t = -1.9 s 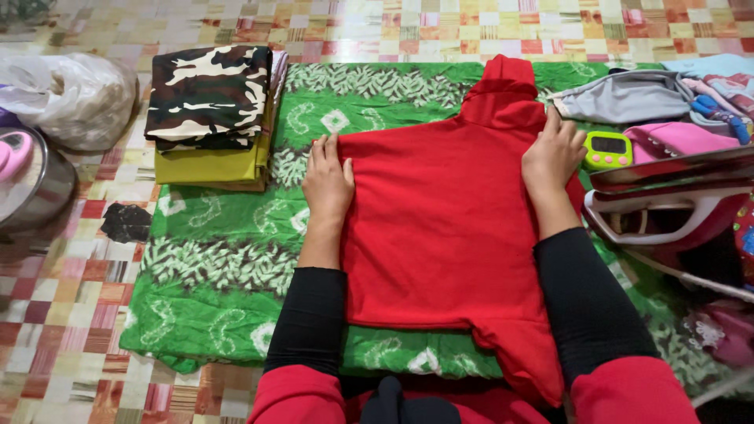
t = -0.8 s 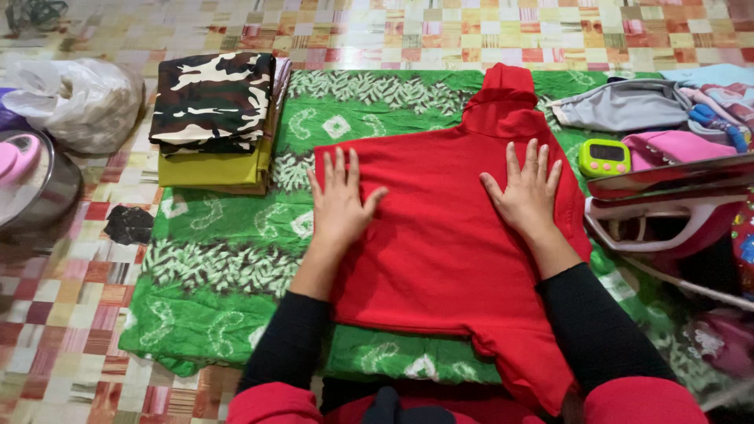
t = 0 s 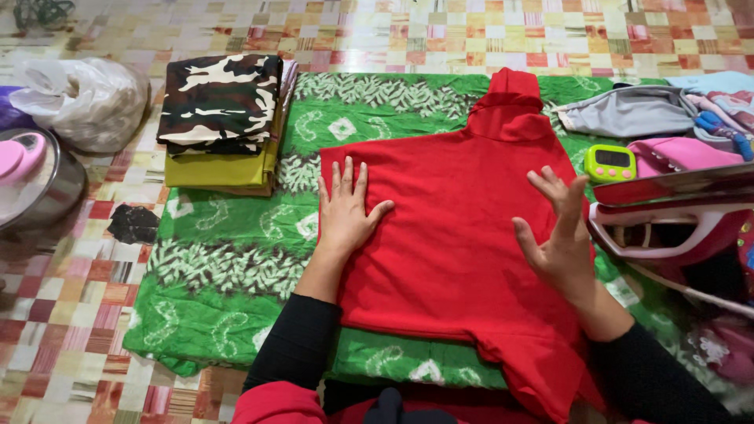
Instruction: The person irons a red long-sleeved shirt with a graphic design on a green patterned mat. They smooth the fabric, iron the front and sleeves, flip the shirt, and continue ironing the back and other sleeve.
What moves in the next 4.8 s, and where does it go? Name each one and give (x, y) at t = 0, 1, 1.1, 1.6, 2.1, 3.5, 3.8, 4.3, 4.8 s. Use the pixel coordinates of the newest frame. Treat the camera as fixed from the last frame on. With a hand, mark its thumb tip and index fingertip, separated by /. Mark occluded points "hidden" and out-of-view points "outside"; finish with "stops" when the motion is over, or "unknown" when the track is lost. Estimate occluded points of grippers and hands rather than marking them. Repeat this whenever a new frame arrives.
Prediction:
left hand: (392, 205)/(362, 163) (326, 265)/(315, 258) (325, 263)/(314, 252) (300, 268)/(289, 256) (337, 158)/(310, 137) (327, 161)/(328, 147) (351, 162)/(338, 136) (368, 178)/(340, 141) (330, 165)/(324, 142)
right hand: (510, 222)/(566, 178) (569, 320)/(596, 289) (563, 327)/(581, 294) (545, 318)/(548, 278) (519, 153)/(554, 122) (507, 173)/(533, 146) (500, 175)/(536, 145) (501, 175)/(547, 148) (548, 148)/(559, 120)

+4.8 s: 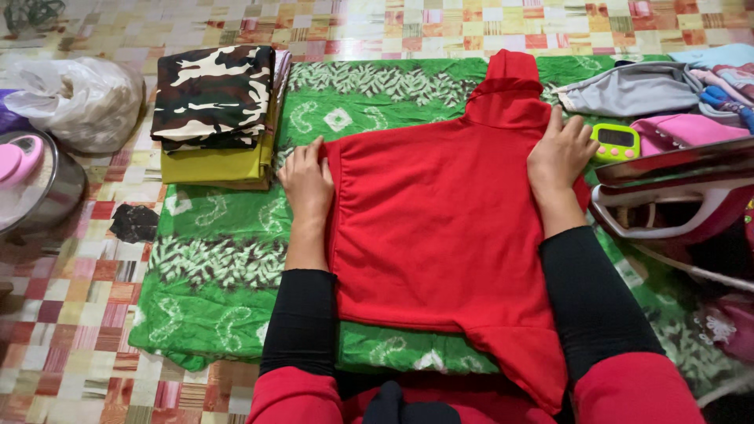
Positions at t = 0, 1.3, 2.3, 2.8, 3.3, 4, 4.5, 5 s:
pink and white clothes iron: (677, 200) (677, 200) (677, 200) (677, 200) (677, 200) (677, 200) (668, 173) (396, 193)
left hand: (325, 160)/(318, 137) (372, 166)/(344, 126) (344, 193)/(325, 161) (324, 186)/(310, 185) (346, 192)/(324, 157) (336, 190)/(323, 159) (322, 187)/(314, 160) (323, 185)/(303, 149)
right hand: (548, 133)/(559, 104) (495, 149)/(527, 113) (493, 201)/(516, 156) (495, 201)/(518, 156) (495, 198)/(526, 154) (639, 259)/(677, 242) (666, 208)/(716, 189) (395, 182)/(393, 157)

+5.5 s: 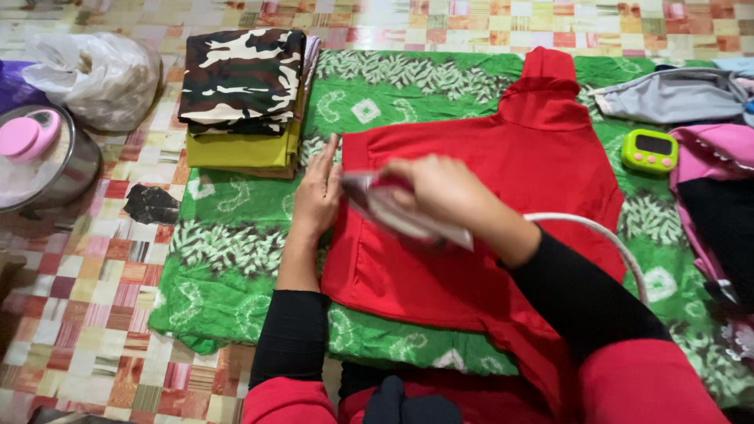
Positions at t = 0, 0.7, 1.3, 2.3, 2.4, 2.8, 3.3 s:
pink and white clothes iron: (406, 208) (471, 159) (497, 231) (534, 223) (533, 224) (495, 202) (474, 208)
left hand: (341, 168)/(335, 135) (371, 187)/(355, 147) (407, 167)/(385, 129) stops
right hand: (388, 195)/(384, 179) (465, 140)/(468, 114) (504, 233)/(506, 199) (538, 221)/(531, 191) (536, 221)/(531, 190) (494, 196)/(493, 165) (470, 207)/(467, 177)

